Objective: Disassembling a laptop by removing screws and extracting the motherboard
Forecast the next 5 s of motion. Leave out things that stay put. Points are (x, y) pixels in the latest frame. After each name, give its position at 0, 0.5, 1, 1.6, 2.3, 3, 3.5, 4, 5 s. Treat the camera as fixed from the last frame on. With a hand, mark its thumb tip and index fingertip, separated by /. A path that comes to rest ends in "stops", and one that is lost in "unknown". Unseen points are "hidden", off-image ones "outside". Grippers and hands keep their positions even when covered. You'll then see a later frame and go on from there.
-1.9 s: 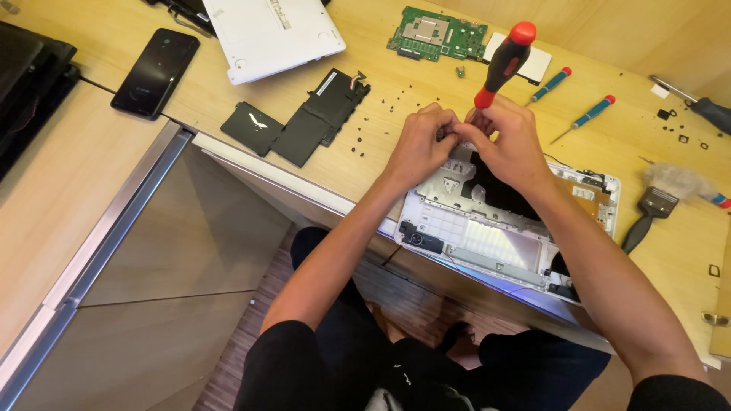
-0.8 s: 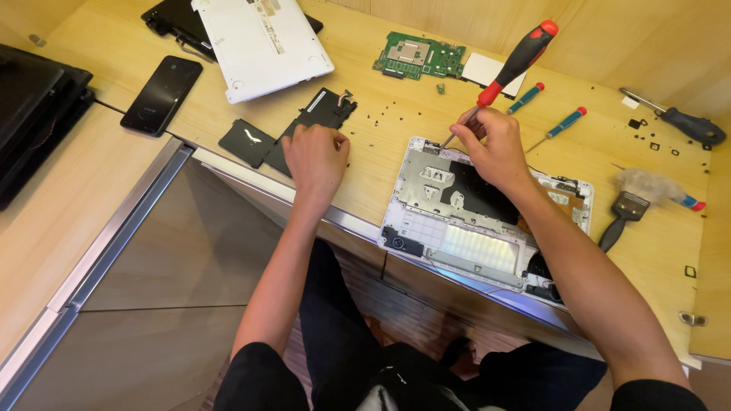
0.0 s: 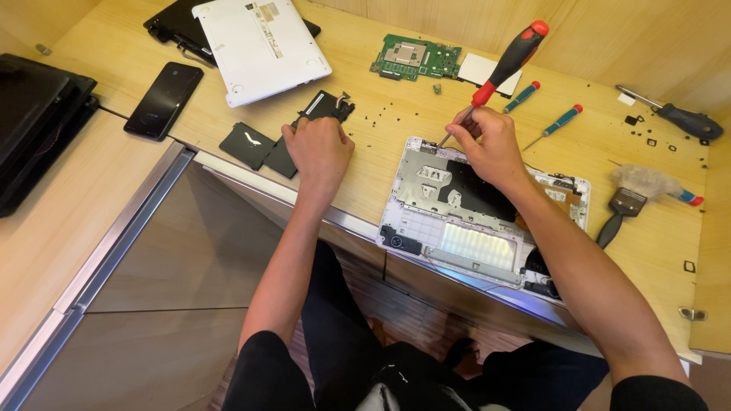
large red and black screwdriver: (499, 76) (499, 77) (529, 77) (542, 75) (532, 76) (533, 76) (530, 77) (498, 92) (464, 95)
left hand: (341, 144)/(340, 144) (340, 122)/(336, 126) (424, 149)/(425, 149) (434, 138)/(435, 127) (427, 143)/(423, 136) (431, 143)/(428, 141) (420, 142)/(414, 151) (423, 154)/(425, 151) (426, 150)/(429, 143)
right hand: (448, 125)/(453, 125) (449, 124)/(453, 125) (465, 109)/(469, 114) (480, 102)/(479, 107) (470, 103)/(473, 109) (470, 104)/(473, 110) (471, 107)/(472, 113) (443, 127)/(446, 133) (427, 133)/(440, 133)

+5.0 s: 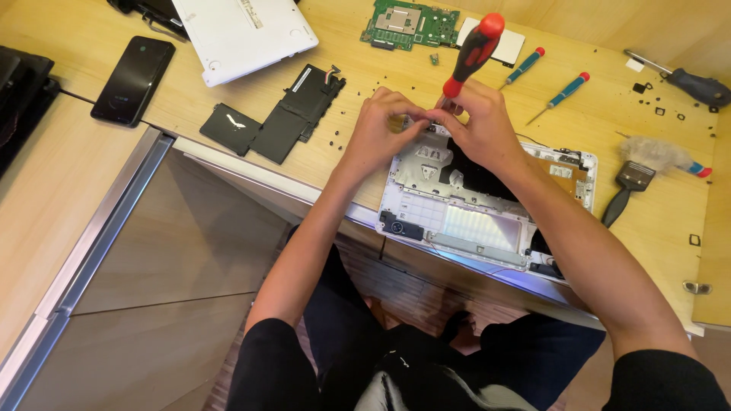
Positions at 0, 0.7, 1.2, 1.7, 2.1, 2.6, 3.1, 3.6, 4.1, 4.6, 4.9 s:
large red and black screwdriver: (466, 66) (455, 87) (467, 56) (439, 62) (557, 40) (681, 93) outside (706, 117) (713, 123) stops
left hand: (424, 129)/(427, 121) (440, 118)/(435, 112) (447, 122)/(443, 115) (433, 115)/(443, 114) (403, 108)/(413, 85) (329, 112)/(336, 116) (479, 119)/(482, 118) (561, 156)/(557, 159) (562, 152)/(558, 153) (569, 160)/(565, 162) (563, 165)/(570, 164)
right hand: (426, 110)/(439, 110) (421, 119)/(429, 115) (415, 105)/(445, 113) (422, 100)/(435, 106) (499, 73)/(503, 78) (617, 91)/(617, 100) (655, 83)/(650, 106) (631, 95)/(634, 110) (642, 92)/(646, 109) stops

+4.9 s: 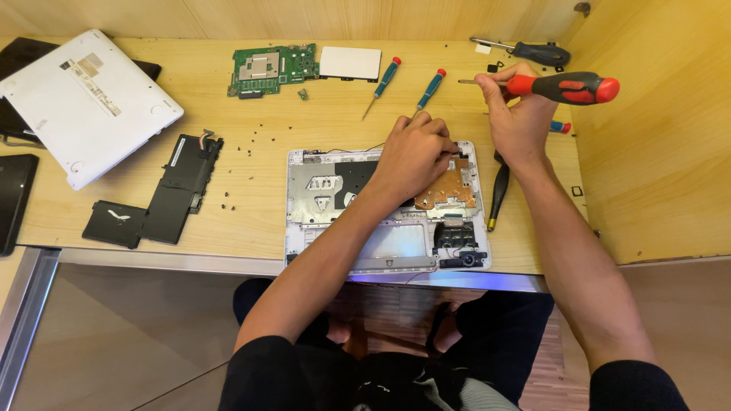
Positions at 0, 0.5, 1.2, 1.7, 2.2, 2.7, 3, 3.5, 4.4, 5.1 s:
large red and black screwdriver: (545, 87) (545, 88) (545, 87) (538, 59) (508, 71) (516, 66) (516, 65) (507, 72) stops
left hand: (450, 154)/(457, 150) (445, 144)/(447, 147) (444, 155)/(439, 159) (443, 160)/(446, 145) (441, 151)/(448, 149) (439, 140)/(443, 149) (447, 139)/(442, 140) (432, 131)/(430, 129) stops
right hand: (483, 72)/(490, 86) (483, 73)/(491, 87) (483, 72)/(491, 86) (473, 94)/(483, 107) (460, 108)/(471, 119) (466, 103)/(476, 117) (466, 104)/(477, 116) (457, 117)/(466, 125) stops

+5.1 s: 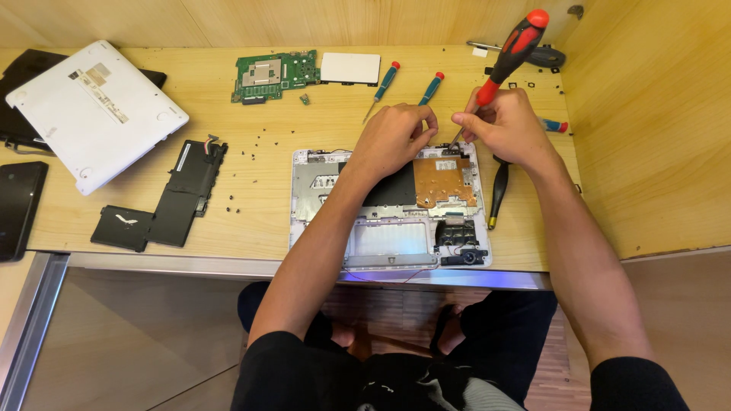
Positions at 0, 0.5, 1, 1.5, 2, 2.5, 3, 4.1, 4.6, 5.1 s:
large red and black screwdriver: (500, 73) (502, 74) (503, 72) (509, 68) (535, 63) (536, 63) (553, 58) (552, 57) (494, 85) (495, 82)
left hand: (430, 135)/(429, 133) (430, 135)/(428, 133) (429, 136)/(429, 134) (429, 137)/(430, 134) (449, 147)/(450, 128) (445, 138)/(442, 135) (443, 152)/(448, 151) (428, 146)/(434, 144) (430, 158)/(431, 152) (429, 156)/(431, 151)
right hand: (455, 119)/(463, 124) (454, 120)/(464, 125) (455, 118)/(464, 124) (457, 112)/(466, 119) (467, 98)/(477, 108) (466, 98)/(477, 106) (479, 86)/(492, 96) (479, 85)/(491, 95) (446, 125)/(454, 130) (446, 124)/(454, 129)

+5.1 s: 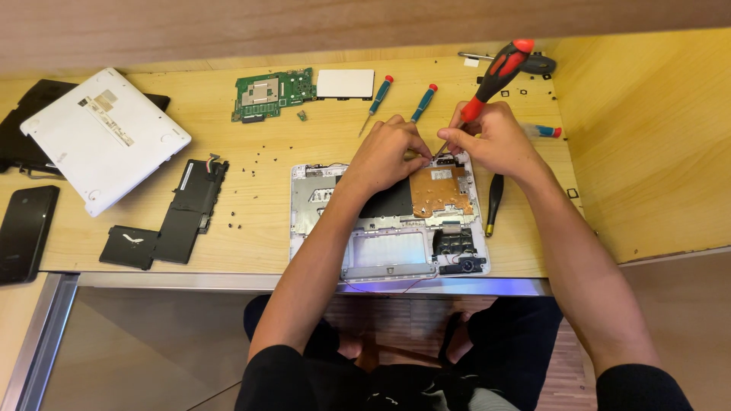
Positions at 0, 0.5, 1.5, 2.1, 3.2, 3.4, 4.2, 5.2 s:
large red and black screwdriver: (484, 92) (481, 93) (490, 92) (500, 86) (531, 74) (531, 75) (489, 92) (449, 103)
left hand: (425, 166)/(427, 161) (424, 164)/(426, 159) (426, 165)/(428, 158) (428, 166)/(428, 158) (439, 165)/(439, 163) (434, 163)/(440, 155) (436, 165)/(434, 160) (450, 161)/(447, 149)
right hand: (439, 134)/(447, 139) (440, 139)/(450, 143) (441, 136)/(449, 139) (445, 130)/(452, 135) (464, 109)/(477, 115) (464, 109)/(478, 116) (446, 137)/(456, 140) (442, 147)/(444, 143)

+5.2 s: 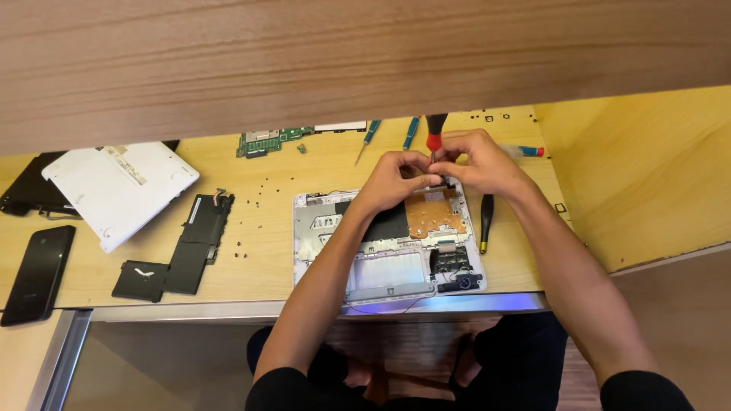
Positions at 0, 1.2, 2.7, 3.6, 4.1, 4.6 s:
large red and black screwdriver: (435, 130) (447, 134) (427, 138) (432, 111) (442, 90) (429, 90)
left hand: (440, 182)/(437, 172) (443, 181)/(442, 172) (432, 181)/(431, 173) (435, 173)/(434, 159) (227, 229)/(227, 218) (254, 193)/(254, 192)
right hand: (431, 170)/(433, 166) (427, 176)/(440, 169) (416, 171)/(431, 171) (418, 156)/(432, 156) (437, 132)/(451, 145) (450, 123)/(444, 133)

